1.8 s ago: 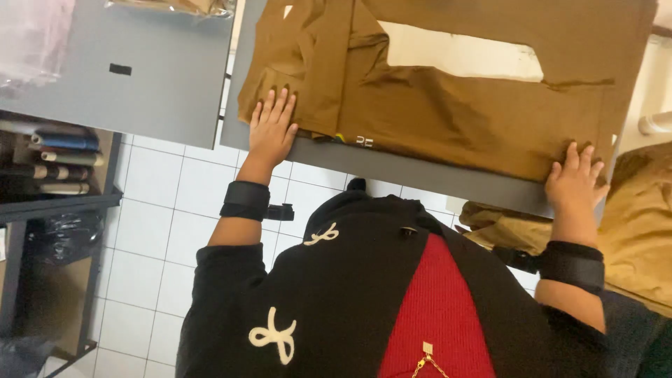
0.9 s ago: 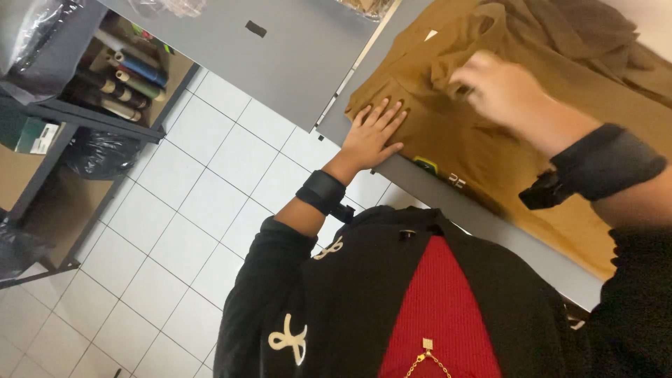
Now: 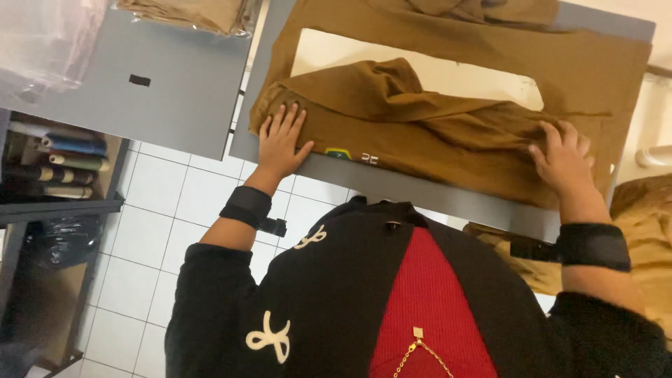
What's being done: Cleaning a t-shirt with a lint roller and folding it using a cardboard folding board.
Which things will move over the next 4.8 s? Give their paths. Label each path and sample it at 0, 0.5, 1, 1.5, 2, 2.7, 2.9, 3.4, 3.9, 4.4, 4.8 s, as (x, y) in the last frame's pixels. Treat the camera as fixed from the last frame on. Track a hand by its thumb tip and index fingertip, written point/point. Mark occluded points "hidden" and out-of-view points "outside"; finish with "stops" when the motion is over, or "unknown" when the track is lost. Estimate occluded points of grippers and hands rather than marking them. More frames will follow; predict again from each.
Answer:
brown long-sleeved t-shirt: (446, 105) (459, 104) (455, 91) (459, 103) (466, 105) (465, 108) (464, 104) (458, 110) (455, 88) (468, 63) (484, 71)
left hand: (312, 146)/(304, 113) (319, 142)/(312, 110) (321, 141)/(314, 110) (328, 142)/(313, 117) (327, 142)/(313, 118) (330, 144)/(317, 126) (330, 144)/(319, 124) (324, 144)/(312, 121) (316, 140)/(302, 121) outside outside
right hand: (529, 153)/(545, 126) (552, 110)/(546, 102) (622, 80)/(606, 77) (604, 183)/(623, 170) (611, 210)/(625, 212) (636, 129)/(639, 132) (654, 125)/(659, 121) (525, 182)/(545, 148) (520, 210)/(539, 165) (629, 83)/(627, 66) (638, 22)/outside

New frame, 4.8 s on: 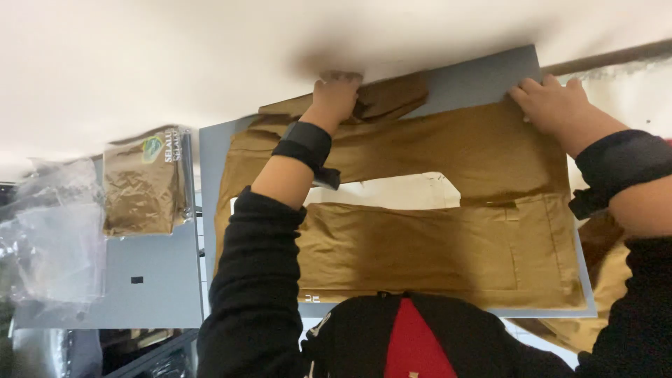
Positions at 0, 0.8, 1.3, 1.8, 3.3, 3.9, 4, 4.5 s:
brown long-sleeved t-shirt: (399, 210) (383, 202) (371, 262) (371, 289) (331, 261) (367, 253) (373, 241) (359, 258)
left hand: (350, 95)/(355, 80) (135, 79)/(131, 58) (94, 372)/outside outside (255, 270)/(260, 263) (245, 226)/(242, 223) (247, 220)/(239, 210) (267, 275)/(257, 251)
right hand: (526, 118)/(511, 91) (525, 111)/(527, 101) (573, 215)/(573, 210) (430, 264)/(435, 247) (448, 375)/(447, 347) (503, 196)/(521, 179) (494, 193)/(518, 173) (494, 241)/(485, 223)

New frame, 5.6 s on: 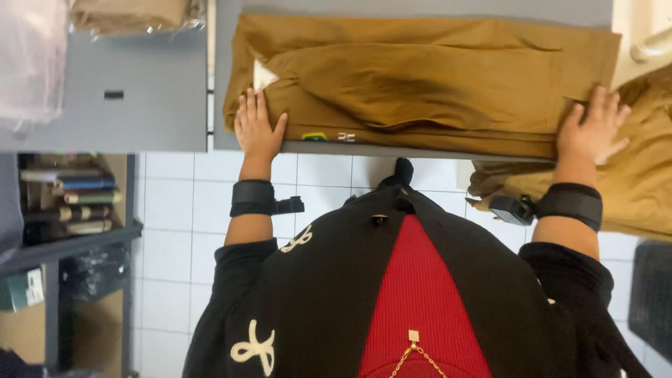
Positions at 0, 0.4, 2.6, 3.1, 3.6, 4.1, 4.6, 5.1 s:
brown long-sleeved t-shirt: (420, 86) (429, 74) (428, 19) (431, 84) (427, 92) (420, 98) (427, 91) (429, 78)
white cardboard folding board: (262, 76) (262, 76) (50, 46) (114, 100) stops
left hand: (287, 115)/(258, 88) (261, 89)/(255, 86) (143, 75)/(110, 47) (274, 104)/(250, 75) (339, 124)/(323, 95) (351, 150)/(356, 125) (383, 139)/(383, 135) (395, 142)/(402, 140)
right hand: (577, 106)/(601, 85) (606, 98)/(631, 89) unknown

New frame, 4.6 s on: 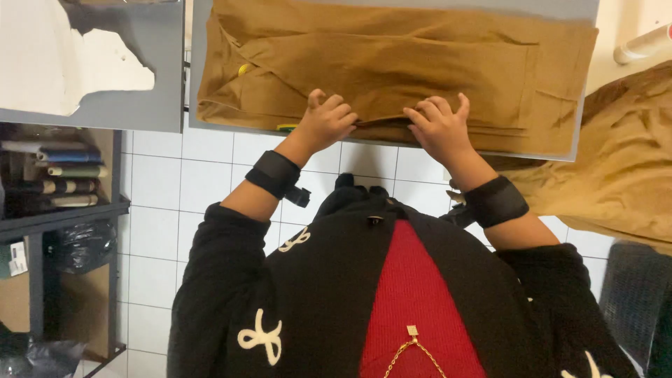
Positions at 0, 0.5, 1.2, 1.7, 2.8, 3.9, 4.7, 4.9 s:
brown long-sleeved t-shirt: (394, 76) (397, 62) (417, 67) (426, 63) (408, 75) (358, 78) (351, 73) (352, 75)
left hand: (350, 125)/(350, 121) (361, 129)/(369, 127) (364, 113)/(360, 74) (347, 104)/(347, 75) (362, 122)/(350, 82) (368, 129)/(356, 87) (378, 116)/(364, 113) (377, 108)/(366, 106)
right hand: (415, 125)/(410, 112) (431, 125)/(419, 111) (577, 77)/(601, 61) (578, 72)/(603, 73) (576, 42)/(589, 21) (434, 152)/(418, 133) (440, 137)/(444, 107) (448, 128)/(447, 112)

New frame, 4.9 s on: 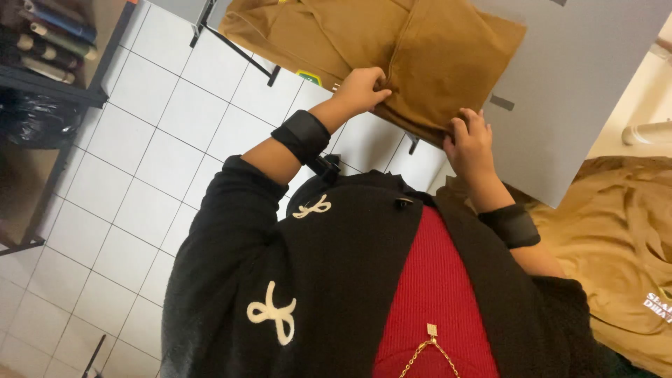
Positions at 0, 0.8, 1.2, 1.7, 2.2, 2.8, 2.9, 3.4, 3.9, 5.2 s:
brown long-sleeved t-shirt: (378, 47) (381, 48) (375, 47) (381, 57) (434, 69) (432, 52) (427, 45) (424, 41) (506, 77) (485, 86)
left hand: (389, 93)/(379, 87) (314, 66)/(313, 52) (296, 60)/(295, 42) (274, 44)/(276, 23) (293, 63)/(301, 34) (337, 82)/(353, 72) (336, 81)/(351, 73) (334, 82)/(345, 74) (330, 76)/(337, 61) (398, 10)/(409, 6)
right hand: (447, 139)/(453, 122) (487, 92)/(508, 90) (445, 144)/(470, 110) (493, 106)/(501, 114) (556, 95)/(563, 84) (462, 9)/outside (395, 32)/outside (390, 41)/outside (635, 127)/(671, 102) (501, 141)/(525, 116)

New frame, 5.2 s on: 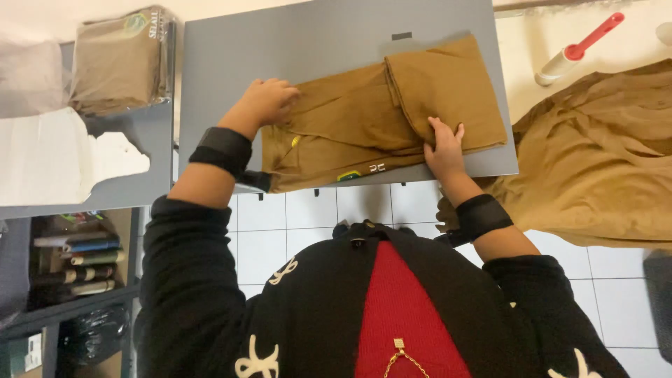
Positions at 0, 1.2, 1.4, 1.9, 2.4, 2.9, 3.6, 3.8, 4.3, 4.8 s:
brown long-sleeved t-shirt: (383, 116) (379, 122) (379, 116) (377, 106) (358, 113) (351, 108) (325, 101) (329, 107) (318, 113) (310, 117)
left hand: (290, 105)/(297, 97) (381, 70)/(373, 64) (384, 75)/(376, 56) (367, 160)/(376, 131) (329, 153)/(334, 128) (279, 168)/(271, 142) (291, 160)/(290, 146) (293, 169)/(291, 153) (258, 150)/(264, 143) (256, 147)/(256, 137)
right hand: (428, 144)/(430, 119) (403, 172)/(405, 146) (441, 152)/(450, 126) (472, 127)/(483, 98) (454, 80)/(461, 58) (457, 100)/(465, 93) (337, 90)/(330, 43) (306, 132)/(298, 96) (301, 197)/(288, 153) (305, 178)/(293, 168)

